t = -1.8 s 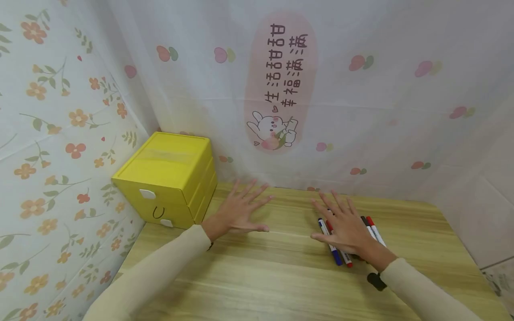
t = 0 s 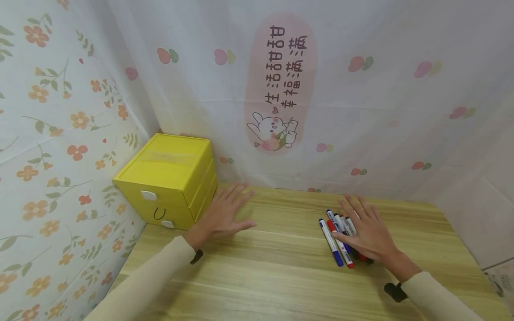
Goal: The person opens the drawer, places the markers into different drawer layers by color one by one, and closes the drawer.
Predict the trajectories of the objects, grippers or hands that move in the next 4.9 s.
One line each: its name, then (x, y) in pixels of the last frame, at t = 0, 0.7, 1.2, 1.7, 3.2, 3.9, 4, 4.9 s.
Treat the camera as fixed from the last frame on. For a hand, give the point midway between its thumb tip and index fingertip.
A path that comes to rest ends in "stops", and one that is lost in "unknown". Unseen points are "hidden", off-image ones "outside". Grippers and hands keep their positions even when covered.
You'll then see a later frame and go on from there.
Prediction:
yellow drawer cabinet: (171, 177) (171, 177) (171, 177) (171, 177) (171, 178) (170, 178) (171, 179) (181, 181)
yellow top drawer with white handle: (151, 196) (151, 196) (151, 196) (151, 196) (151, 195) (152, 197) (151, 198) (164, 201)
left hand: (258, 207) (241, 199) (185, 189) (126, 180) (124, 177) (125, 179) (125, 179) (140, 182)
right hand: (339, 217) (309, 208) (273, 213) (248, 212) (194, 210) (195, 212) (194, 213) (206, 217)

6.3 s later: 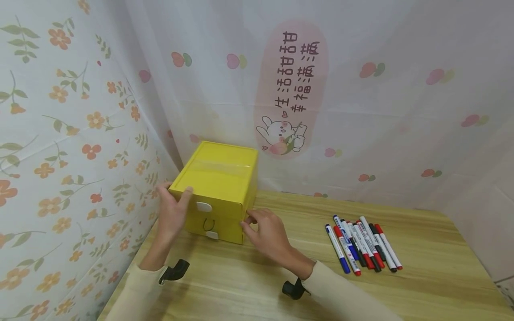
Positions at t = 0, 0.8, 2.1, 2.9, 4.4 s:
yellow drawer cabinet: (217, 186) (236, 187) (268, 190) (284, 190) (297, 191)
yellow top drawer with white handle: (206, 207) (228, 209) (264, 212) (282, 212) (297, 212)
left hand: (184, 186) (207, 187) (242, 194) (259, 195) (272, 199)
right hand: (244, 221) (265, 221) (299, 225) (317, 224) (331, 224)

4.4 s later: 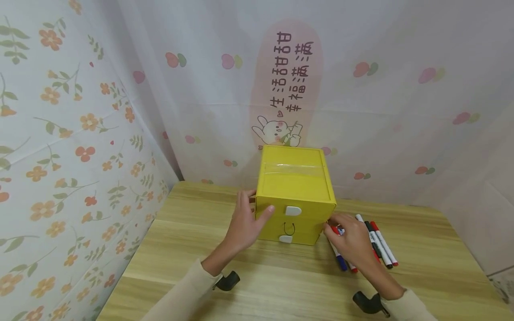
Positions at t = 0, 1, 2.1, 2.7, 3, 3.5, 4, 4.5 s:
left hand: (268, 199) (264, 206) stops
right hand: (327, 222) (332, 219) (318, 219) (308, 216) (305, 215) stops

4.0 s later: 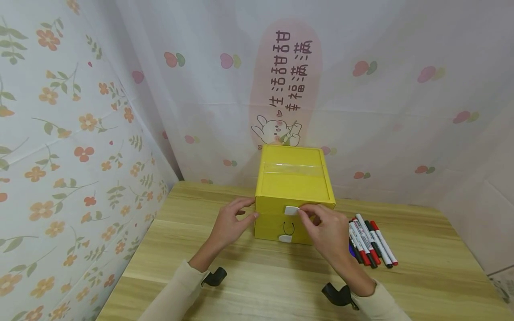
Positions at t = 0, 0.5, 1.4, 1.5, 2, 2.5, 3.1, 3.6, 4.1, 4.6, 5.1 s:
yellow top drawer with white handle: (292, 210) (292, 210) (293, 213) (293, 213) (293, 214) (294, 216) (294, 218) (294, 219) (294, 221) (294, 223) (294, 226)
right hand: (302, 212) (303, 212) (303, 216) (303, 216) (304, 219) (303, 222) (304, 225) (304, 229) (305, 235) (305, 241) (305, 249)

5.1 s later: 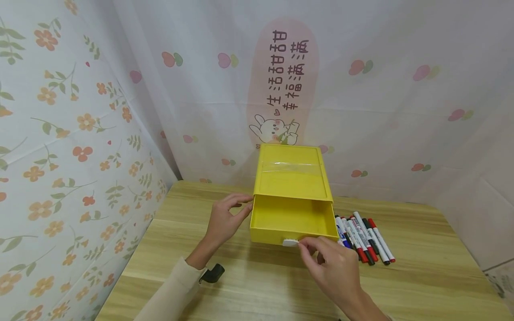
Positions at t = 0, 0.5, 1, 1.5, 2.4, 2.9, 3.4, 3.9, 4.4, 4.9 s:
white marker with blue cap: hidden hidden hidden hidden (338, 256) (338, 256) (338, 256) (338, 258) (340, 250) (342, 243)
right hand: (303, 247) (301, 251) (302, 256) (325, 245) (341, 225) (341, 236) (338, 247) (338, 251) (338, 252) (345, 247)

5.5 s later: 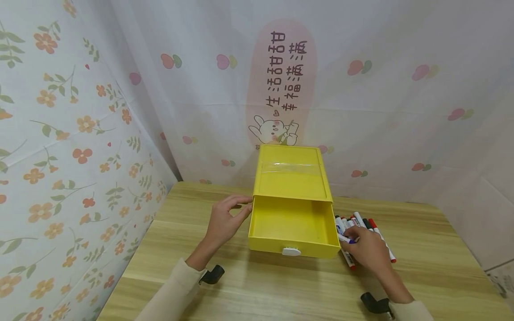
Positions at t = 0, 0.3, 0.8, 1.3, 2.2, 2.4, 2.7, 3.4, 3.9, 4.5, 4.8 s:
white marker with blue cap: (343, 238) (344, 238) (346, 235) (348, 234) (352, 229) (353, 227) (355, 221) (365, 205) (372, 197) (360, 188) (342, 188)
right hand: (346, 242) (347, 242) (351, 238) (354, 237) (357, 233) (360, 230) (363, 226) (373, 211) (382, 202) (370, 195) (352, 194)

